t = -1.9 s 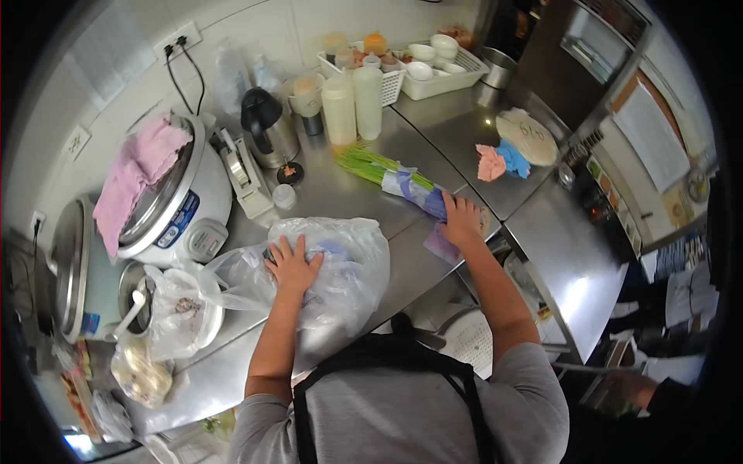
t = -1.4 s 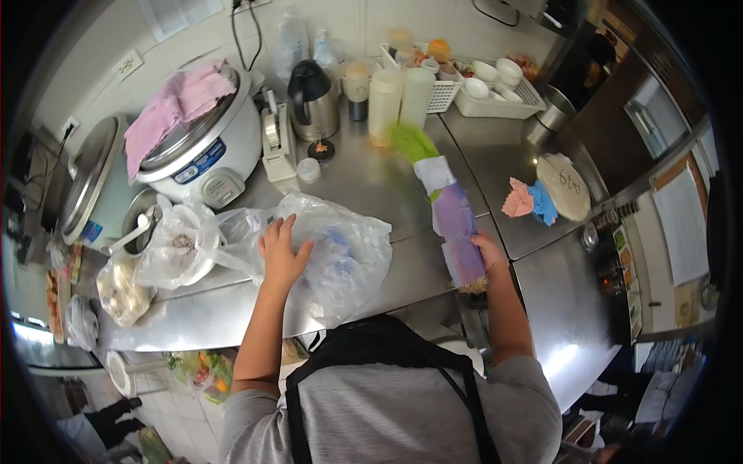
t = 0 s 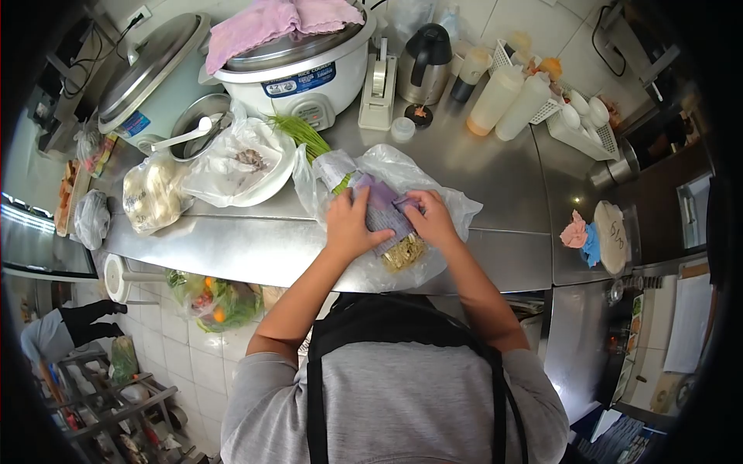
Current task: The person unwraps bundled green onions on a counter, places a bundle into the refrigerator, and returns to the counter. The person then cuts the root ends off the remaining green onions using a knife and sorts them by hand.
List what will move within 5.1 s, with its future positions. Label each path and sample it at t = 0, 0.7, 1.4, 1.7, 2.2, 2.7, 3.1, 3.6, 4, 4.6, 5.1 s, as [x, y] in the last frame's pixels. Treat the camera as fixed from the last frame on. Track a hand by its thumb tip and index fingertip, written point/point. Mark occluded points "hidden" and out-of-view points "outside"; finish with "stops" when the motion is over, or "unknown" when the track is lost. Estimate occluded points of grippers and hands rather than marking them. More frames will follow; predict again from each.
clear plastic bag: [406, 197] [406, 197] [406, 197] [406, 197] [406, 197] [406, 197] [406, 197] [406, 197] [406, 197] [406, 197] [378, 187]
large bundle of green onions: [354, 197] [352, 195] [350, 194] [351, 195] [348, 191] [356, 179] [355, 198] [340, 231] [345, 238] [322, 247] [326, 218]
purple paper wrapper: [371, 203] [369, 201] [350, 185] [337, 176] [343, 174] [317, 144] [288, 146] [391, 190] [354, 182] stops
left hand: [385, 233]/[365, 188] [350, 183]/[349, 183] [338, 198]/[336, 191] [320, 184]/[319, 183] [336, 181]/[321, 160] [310, 156]/[310, 148] [283, 160]/[285, 144] [385, 202]/[377, 179] [344, 239]/[319, 214] [359, 260]/[350, 222] [341, 207]/[334, 186]
right hand: [410, 208]/[411, 194] [393, 253]/[409, 205] [394, 199]/[395, 193] [413, 197]/[419, 192] [377, 242]/[385, 198] [404, 222]/[402, 181] [429, 232]/[406, 192] [398, 243]/[377, 230] [401, 236]/[386, 220] [405, 244]/[400, 199] [464, 247]/[478, 230]

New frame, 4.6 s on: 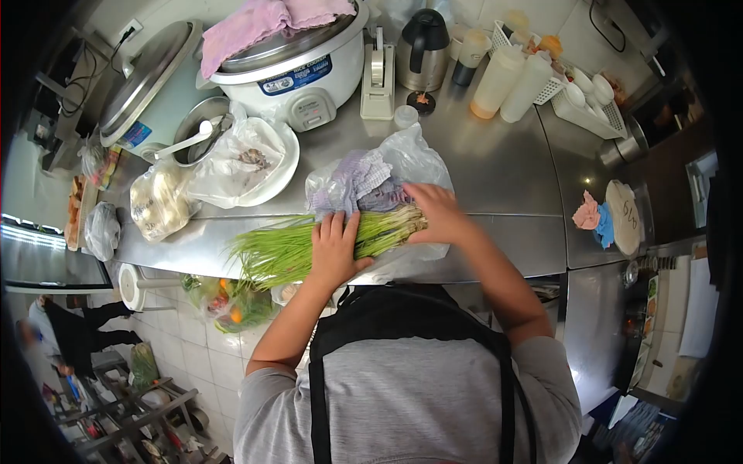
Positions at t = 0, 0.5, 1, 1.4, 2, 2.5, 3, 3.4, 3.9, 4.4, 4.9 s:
clear plastic bag: [395, 191] [383, 177] [385, 185] [374, 188] stops
large bundle of green onions: [331, 241] [333, 212] [343, 196] [332, 196] stops
long knife with orange handle: hidden hidden hidden hidden hidden hidden [388, 323] [380, 344] [383, 364] [402, 363] [425, 383]
yellow knife sheath: hidden hidden hidden hidden hidden hidden [404, 292] [395, 308] hidden hidden hidden
left hand: [369, 253]/[357, 214] [348, 200]/[339, 179] [353, 208]/[348, 179] [409, 313]/[410, 303] [393, 215]/[396, 214] [393, 243]/[391, 241] [378, 349]/[375, 343] [385, 314]/[385, 318] [389, 228]/[386, 226] [408, 228]/[405, 221] [351, 324]/[350, 310]
right hand: [415, 233]/[407, 187] [476, 233]/[489, 215] [490, 245]/[505, 237] [466, 308]/[485, 299] [340, 385]/[352, 379] [348, 375]/[359, 371] [380, 333]/[380, 330] [375, 355]/[376, 353] [362, 391]/[368, 390] [369, 384]/[375, 385] [404, 403]/[410, 399]

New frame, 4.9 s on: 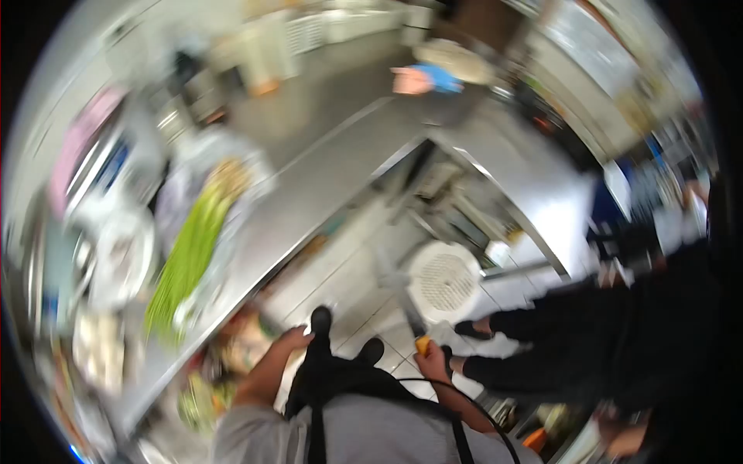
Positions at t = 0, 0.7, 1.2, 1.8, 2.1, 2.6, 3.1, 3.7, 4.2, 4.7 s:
large bundle of green onions: [195, 244] [195, 244] [195, 244] [195, 244] [195, 244] [205, 273] [202, 275] [217, 271] stops
long knife with orange handle: [414, 322] [305, 192] [248, 138] [230, 141] [246, 143] [257, 151] [261, 152] [271, 152] [272, 158] [270, 159]
left hand: [313, 335]/[304, 327] [219, 278]/[210, 262] [244, 246]/[245, 237] [258, 270]/[260, 259] [259, 271]/[262, 259] [204, 273]/[182, 258] [187, 279]/[166, 264] [193, 273]/[182, 260] [227, 198]/[219, 189] [206, 190]/[209, 192]
right hand: [416, 355]/[418, 347] [336, 248]/[337, 239] [280, 176]/[278, 184] [268, 176]/[261, 171] [279, 183]/[274, 179] [285, 192]/[283, 193] [285, 193]/[285, 193] [282, 193]/[284, 195] [289, 198]/[287, 195] [292, 199]/[290, 196]

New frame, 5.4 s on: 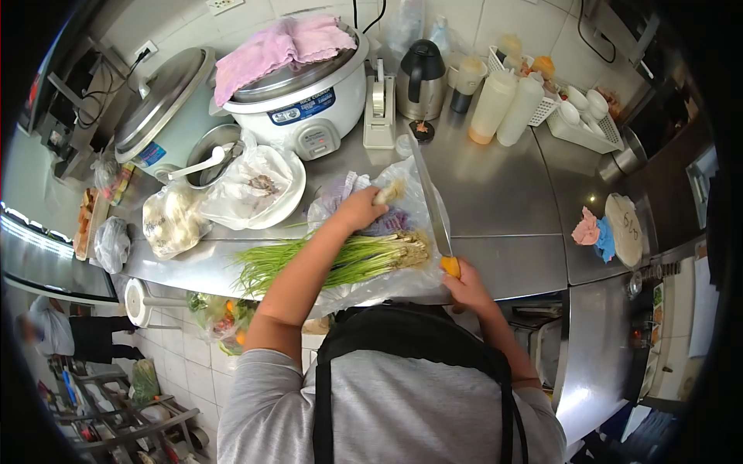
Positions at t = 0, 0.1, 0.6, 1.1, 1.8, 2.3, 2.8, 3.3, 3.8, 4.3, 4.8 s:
long knife with orange handle: [437, 220] [448, 233] [417, 222] [390, 212] [390, 216] [385, 200] [412, 202] [439, 216] [450, 219] [442, 216] [455, 211]
small bunch of green onions: [354, 216] [359, 221] [358, 227] [356, 227] [352, 227] [346, 221] [340, 215] [341, 235] [338, 241] [312, 251] [265, 252]
left hand: [384, 208]/[376, 197] [385, 213]/[378, 202] [385, 217]/[375, 212] [385, 221]/[377, 221] [372, 223]/[371, 220] [352, 215]/[355, 204] [352, 217]/[354, 203] [361, 225]/[359, 216] [357, 235]/[356, 226] [334, 241]/[333, 233] [298, 233]/[303, 230]
right hand: [446, 276]/[445, 266] [457, 268]/[458, 258] [443, 253]/[444, 236] [427, 240]/[429, 234] [421, 243]/[424, 234] [425, 227]/[424, 212] [454, 243]/[451, 216] [483, 254]/[477, 229] [491, 258]/[488, 231] [486, 250]/[481, 225] [480, 229]/[479, 208]

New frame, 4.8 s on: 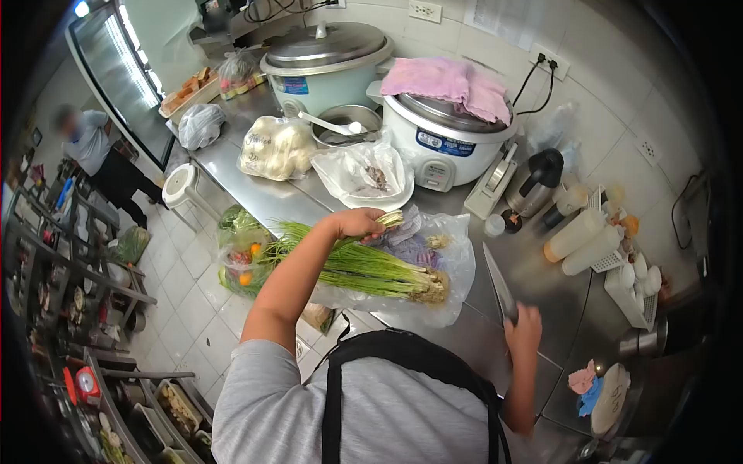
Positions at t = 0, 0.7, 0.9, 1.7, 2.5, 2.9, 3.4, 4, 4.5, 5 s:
small bunch of green onions: [348, 227] [357, 252] [399, 224] [402, 210] [375, 219] [365, 209] [346, 213] [344, 214] [358, 228] [356, 222]
left hand: [385, 232]/[389, 232] [386, 247]/[384, 219] [339, 215]/[339, 210] [390, 238]/[395, 247] [399, 221]/[401, 224] [398, 218]/[396, 223] [362, 208]/[363, 213] [348, 202]/[354, 207] [361, 214]/[369, 217] unknown
right hand: [511, 321]/[521, 305] [409, 263]/[408, 249] [435, 249]/[434, 244] [424, 259]/[419, 260] [421, 272]/[417, 268] [409, 248]/[409, 234] [436, 257]/[438, 253] [415, 250]/[419, 238] [390, 241]/[389, 243] [438, 252]/[442, 246]

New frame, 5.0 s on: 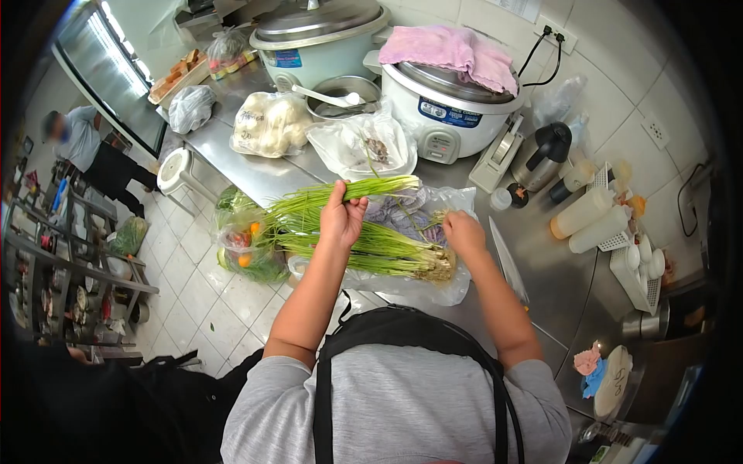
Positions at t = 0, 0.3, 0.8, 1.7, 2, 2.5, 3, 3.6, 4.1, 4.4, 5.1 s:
small bunch of green onions: [357, 198] [356, 194] [347, 196] [387, 181] [383, 184] [394, 184] [358, 187] [390, 198] [381, 204] [360, 203] [287, 198]
right hand: [445, 228]/[449, 221] [402, 221]/[407, 200] [427, 228]/[429, 225] [399, 240]/[402, 215] [412, 212]/[410, 207] [407, 196]/[408, 198] [448, 196]/[447, 198] [406, 203]/[404, 211] [404, 207]/[404, 209] [406, 210]/[406, 210] [461, 210]/[464, 205]

